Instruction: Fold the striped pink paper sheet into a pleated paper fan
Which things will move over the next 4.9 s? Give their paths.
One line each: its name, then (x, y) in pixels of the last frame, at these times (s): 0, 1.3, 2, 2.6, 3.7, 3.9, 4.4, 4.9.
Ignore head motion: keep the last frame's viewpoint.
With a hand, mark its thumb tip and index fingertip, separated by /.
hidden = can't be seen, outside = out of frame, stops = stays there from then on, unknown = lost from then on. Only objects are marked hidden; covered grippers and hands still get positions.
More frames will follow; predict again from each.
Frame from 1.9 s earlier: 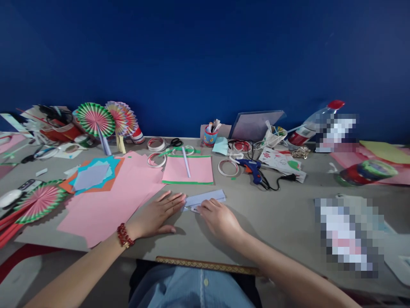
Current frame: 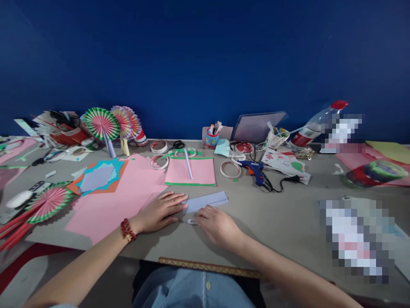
silver craft knife: (194, 222) (265, 202) stops
wide lavender paper piece: (207, 201) (201, 204) (207, 205) (209, 205) (209, 205) (208, 205) (212, 207) (204, 147)
narrow lavender paper strip: (188, 164) (188, 164) (188, 164) (188, 164) (188, 164) (188, 164) (189, 162) (181, 178)
narrow lavender paper strip: hidden (203, 199) (207, 199) (207, 189) (197, 173) (198, 171) (197, 168) (177, 189)
left hand: (178, 219)/(190, 207) (189, 209)/(192, 202) (196, 208)/(198, 192) (195, 189)/(195, 190) (187, 173)/(188, 175) (189, 172)/(188, 171) (190, 168)/(187, 169) (180, 192)/(172, 198)
right hand: (201, 223)/(197, 223) (223, 205)/(219, 205) (225, 201)/(221, 201) (223, 194)/(218, 194) (224, 190)/(219, 191) (217, 207)/(212, 200) (225, 209)/(217, 202) (210, 153)/(208, 148)

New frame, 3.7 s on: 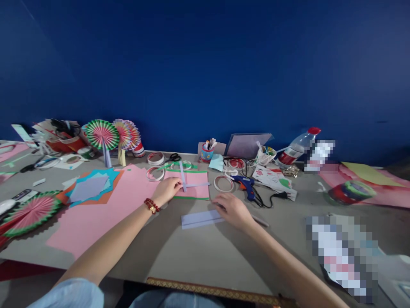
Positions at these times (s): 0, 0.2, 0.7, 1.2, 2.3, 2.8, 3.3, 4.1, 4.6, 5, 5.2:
silver craft knife: (255, 218) (255, 218) (255, 218) (255, 218) (255, 218) (255, 218) (239, 207) (232, 222) stops
wide lavender paper piece: (202, 219) (201, 219) (204, 221) (199, 161) (190, 163) stops
narrow lavender paper strip: (183, 176) (183, 176) (184, 175) (175, 190) (174, 212) (173, 211) (171, 204) stops
narrow lavender paper strip: (192, 186) (192, 184) (192, 181) (171, 201) (203, 228) (204, 230) (207, 219) (198, 222) stops
left hand: (181, 186)/(182, 188) (183, 184)/(182, 184) (184, 181)/(181, 182) (173, 205)/(165, 211) (168, 199)/(168, 204) (154, 206)/(161, 196) (208, 258)/(214, 228) (209, 262)/(215, 226) (210, 263)/(216, 225) (215, 268)/(221, 223) (215, 268)/(222, 224)
right hand: (216, 204)/(212, 205) (210, 222)/(205, 214) (218, 224)/(210, 217) (204, 166)/(203, 162) (219, 222)/(219, 224) (221, 223)/(218, 226) (237, 208)/(233, 205) (242, 231)/(229, 224) (240, 234)/(230, 227) stops

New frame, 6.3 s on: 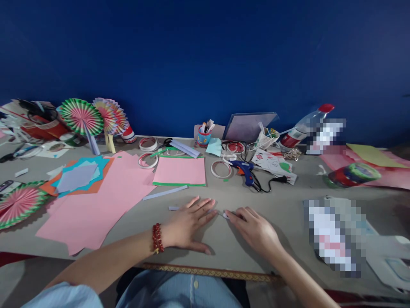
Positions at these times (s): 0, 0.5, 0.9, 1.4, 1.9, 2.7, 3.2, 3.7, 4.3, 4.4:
silver craft knife: (225, 216) (229, 220) (225, 217) (225, 219) (221, 218) (219, 218) (218, 219) (214, 217) stops
left hand: (210, 254)/(219, 211) (211, 253)/(218, 212) (210, 252)/(217, 209) (208, 253)/(216, 210) (208, 255)/(216, 210) (203, 253)/(211, 209) (202, 254)/(211, 208) (199, 252)/(208, 208) (197, 251)/(207, 207) (194, 251)/(205, 208)
right hand: (237, 219)/(227, 213) (238, 225)/(228, 217) (234, 223)/(225, 215) (234, 224)/(225, 217) (231, 224)/(222, 215) (229, 225)/(220, 216) (225, 224)/(217, 216) (222, 224)/(216, 215) stops

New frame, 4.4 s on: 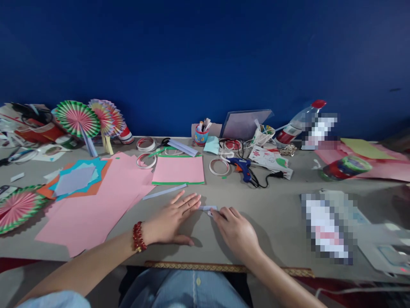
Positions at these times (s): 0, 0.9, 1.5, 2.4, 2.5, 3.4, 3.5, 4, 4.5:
silver craft knife: (211, 214) (208, 214) (206, 213) (202, 214) (203, 214) (200, 214) (200, 214) (197, 214) (197, 213)
left hand: (195, 248)/(204, 205) (194, 248)/(203, 206) (188, 245)/(198, 206) (185, 246)/(195, 205) (184, 246)/(194, 206) (182, 246)/(192, 206) (181, 247)/(191, 207) unknown
right hand: (219, 220)/(213, 211) (217, 221)/(209, 212) (213, 219)/(207, 211) (211, 219)/(204, 211) (210, 219)/(204, 211) (208, 220)/(202, 211) (207, 220)/(201, 211) stops

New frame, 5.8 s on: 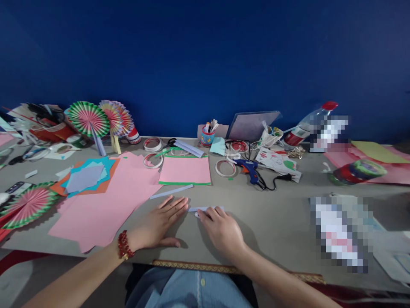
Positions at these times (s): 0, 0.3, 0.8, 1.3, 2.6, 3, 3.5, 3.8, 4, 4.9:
left hand: (180, 246)/(190, 207) (181, 247)/(190, 206) (181, 246)/(190, 207) (181, 246)/(190, 207) (178, 245)/(185, 209) (181, 247)/(185, 210) (171, 212)/(184, 209) (178, 215)/(190, 211) stops

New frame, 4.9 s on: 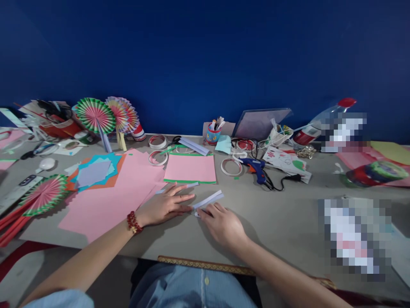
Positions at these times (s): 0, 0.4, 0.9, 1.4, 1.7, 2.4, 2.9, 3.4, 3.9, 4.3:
silver craft knife: (197, 214) (194, 214) (193, 215) (192, 216) (192, 217) (189, 222) (246, 199) (268, 205) stops
narrow lavender paper strip: (178, 187) (178, 187) (178, 187) (178, 187) (178, 187) (178, 187) (178, 187) (185, 187) (194, 194) (197, 207)
left hand: (182, 210)/(195, 210) (181, 210)/(194, 209) (181, 211)/(193, 210) (181, 213)/(194, 210) (181, 213)/(195, 210) (181, 210)/(193, 211) (178, 209)/(187, 209) (178, 205)/(181, 206) (178, 207)/(184, 198) (184, 209)/(186, 202)
right hand: (205, 218)/(198, 212) (203, 219)/(196, 212) (201, 221)/(194, 211) (200, 220)/(193, 210) (201, 223)/(194, 214) (198, 227)/(191, 219) (250, 201)/(243, 195) (218, 204)/(211, 196) (214, 203)/(209, 206) (209, 208)/(207, 202)

